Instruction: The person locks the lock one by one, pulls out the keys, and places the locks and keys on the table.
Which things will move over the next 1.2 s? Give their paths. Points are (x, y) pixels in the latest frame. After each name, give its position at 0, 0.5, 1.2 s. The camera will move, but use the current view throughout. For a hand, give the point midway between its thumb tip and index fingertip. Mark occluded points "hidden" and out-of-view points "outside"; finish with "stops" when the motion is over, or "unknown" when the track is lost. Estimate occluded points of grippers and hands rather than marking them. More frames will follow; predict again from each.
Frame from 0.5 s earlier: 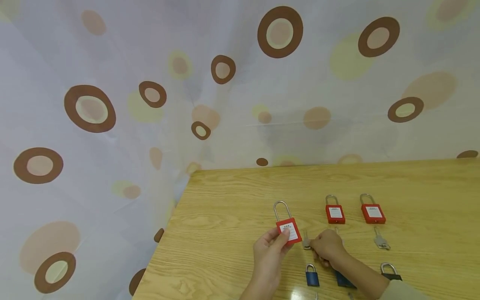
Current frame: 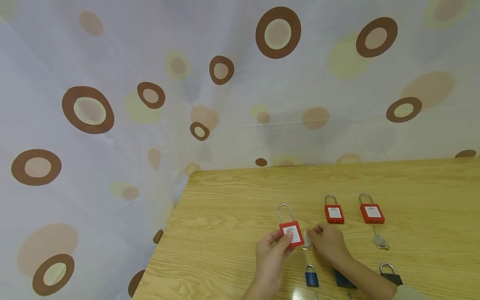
red padlock with white label: (291, 232) (298, 230) (303, 210)
left hand: (294, 227) (300, 224) (304, 208)
right hand: (311, 232) (307, 224) (312, 208)

